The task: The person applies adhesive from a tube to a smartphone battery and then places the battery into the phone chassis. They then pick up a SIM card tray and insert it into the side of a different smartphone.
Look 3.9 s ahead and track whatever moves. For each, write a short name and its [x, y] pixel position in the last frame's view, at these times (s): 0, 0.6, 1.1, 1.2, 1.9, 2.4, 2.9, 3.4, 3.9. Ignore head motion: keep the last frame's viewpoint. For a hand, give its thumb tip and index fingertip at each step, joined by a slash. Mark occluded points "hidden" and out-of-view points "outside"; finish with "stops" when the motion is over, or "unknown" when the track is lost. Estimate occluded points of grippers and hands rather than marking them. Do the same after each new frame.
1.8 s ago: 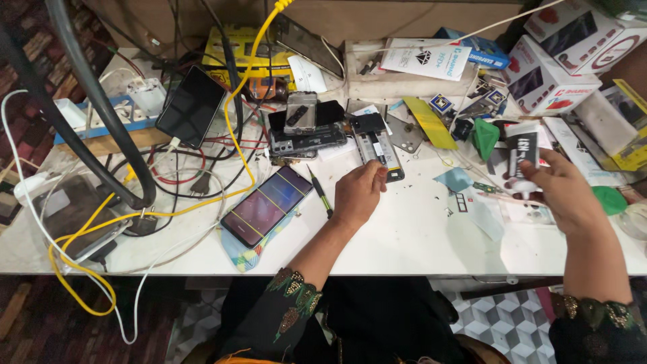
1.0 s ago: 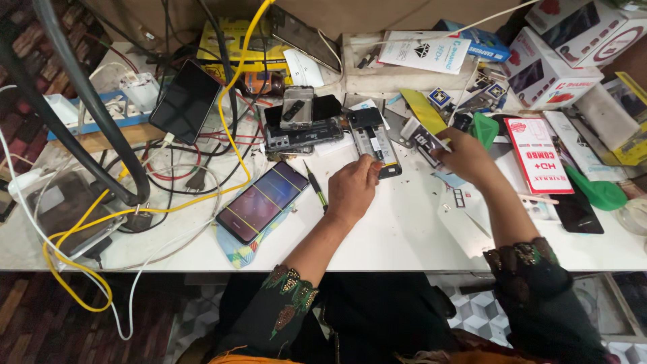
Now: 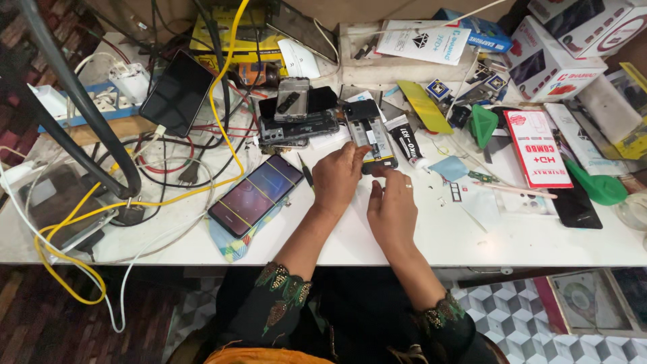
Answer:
smartphone wrapped with yellow rubber bands: [256, 195] [256, 195] [256, 195] [256, 195] [256, 195] [256, 195] [267, 193] [252, 189] [353, 140]
left hand: [365, 150]/[360, 153] [372, 152]/[369, 157] [387, 166]/[387, 170] [384, 170]/[389, 172] [339, 179]/[326, 187] [233, 195]/[207, 181] [285, 213]/[254, 177] [273, 201]/[231, 173] [372, 162]/[328, 133]
right hand: [376, 186]/[377, 173] [377, 181]/[384, 169] [388, 179]/[393, 172] [388, 181]/[390, 176] [385, 189]/[387, 194] [371, 187]/[374, 190] [343, 179]/[343, 168] [345, 178]/[340, 172] [397, 149]/[345, 143]

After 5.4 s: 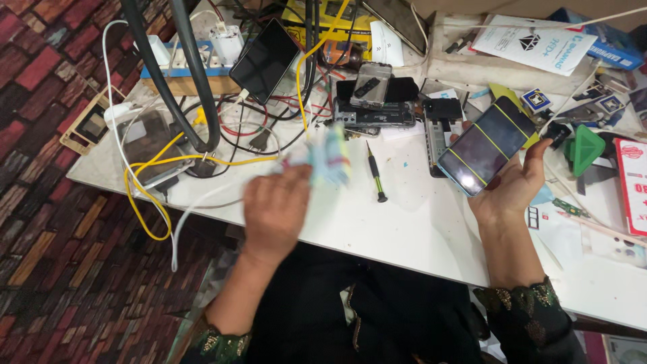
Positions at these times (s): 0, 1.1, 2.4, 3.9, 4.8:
smartphone wrapped with yellow rubber bands: [487, 146] [480, 149] [530, 107] [408, 135] [340, 141]
light blue plaid cloth: [323, 162] [319, 198] stops
left hand: [309, 188]/[306, 171] [332, 140]/[340, 124] outside [328, 88]/[333, 101] [321, 96]/[319, 112]
right hand: [556, 141]/[488, 116] [540, 140]/[487, 116] [587, 117]/[553, 82] [446, 108]/[411, 113] [376, 118]/[361, 122]

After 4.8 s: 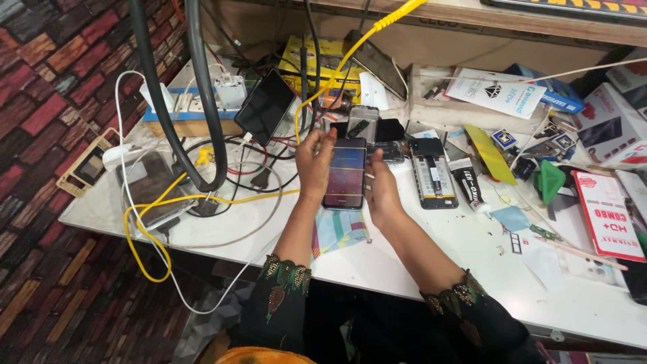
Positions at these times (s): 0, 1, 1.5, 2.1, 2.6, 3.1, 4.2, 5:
black and white adhesive tube: [468, 184] [463, 176] [553, 124] [498, 162] [502, 165] stops
left hand: [332, 133]/[330, 147] [426, 158]/[424, 140] [422, 156]/[433, 144] [431, 149]/[428, 149] [438, 152]/[432, 150] stops
right hand: [380, 151]/[364, 156] [466, 202]/[481, 184] [524, 139]/[517, 142] [483, 150]/[469, 143] stops

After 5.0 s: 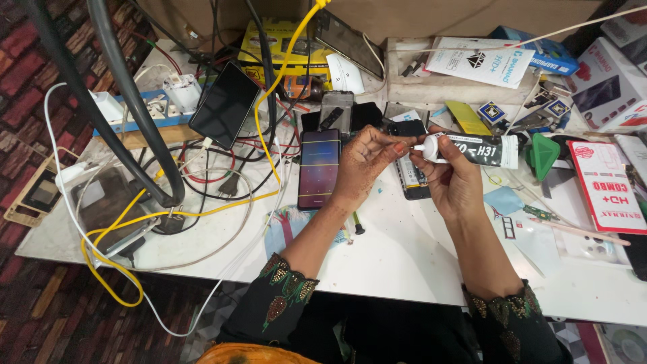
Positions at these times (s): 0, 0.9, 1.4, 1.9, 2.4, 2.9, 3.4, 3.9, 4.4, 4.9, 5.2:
black and white adhesive tube: [474, 150] [475, 151] [475, 151] [474, 151] [475, 150] [476, 151] [467, 157] [459, 156] [371, 141] [359, 153] [355, 156]
right hand: [445, 138]/[434, 131] [445, 139]/[433, 131] [446, 139]/[434, 131] [446, 139]/[434, 131] [446, 139]/[435, 131] [445, 139]/[434, 130] [430, 144]/[427, 134] [436, 142]/[423, 131] [386, 171]/[400, 127] [366, 186]/[362, 172] [360, 191]/[360, 179]

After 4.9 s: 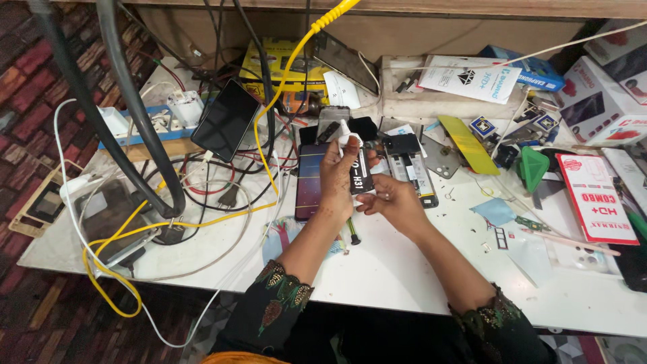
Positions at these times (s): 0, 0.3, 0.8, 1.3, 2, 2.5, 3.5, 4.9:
black and white adhesive tube: [357, 167] [353, 170] [391, 175] [398, 181] [397, 178] [389, 187] [356, 155] [542, 166]
left hand: [354, 139]/[356, 141] [347, 137]/[354, 148] [408, 180]/[399, 161] [408, 192]/[401, 169] [406, 188]/[397, 164] [412, 201]/[407, 176] [377, 154]/[362, 142] [392, 164]/[390, 167]
right hand: [364, 200]/[359, 185] [358, 204]/[358, 192] [419, 162]/[410, 147] [412, 168]/[426, 178] [414, 173]/[417, 173] [415, 179]/[416, 175] [397, 174]/[399, 169] [540, 196]/[568, 180]

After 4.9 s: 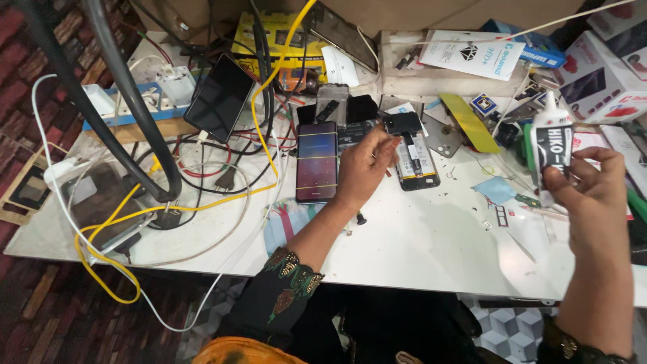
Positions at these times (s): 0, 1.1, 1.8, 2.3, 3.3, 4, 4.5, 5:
black and white adhesive tube: [553, 145] [510, 177] stops
left hand: [397, 143]/[394, 145] [404, 146]/[398, 151] [396, 141]/[392, 152] [404, 148]/[394, 151] [416, 165]/[400, 163] [413, 156]/[409, 146] stops
right hand: [547, 176]/[578, 159] [522, 191]/[536, 169] [455, 192]/[454, 185] [435, 206]/[433, 197] [479, 192]/[478, 185] [522, 213]/[518, 207] [526, 201]/[518, 197] [534, 208]/[526, 203]

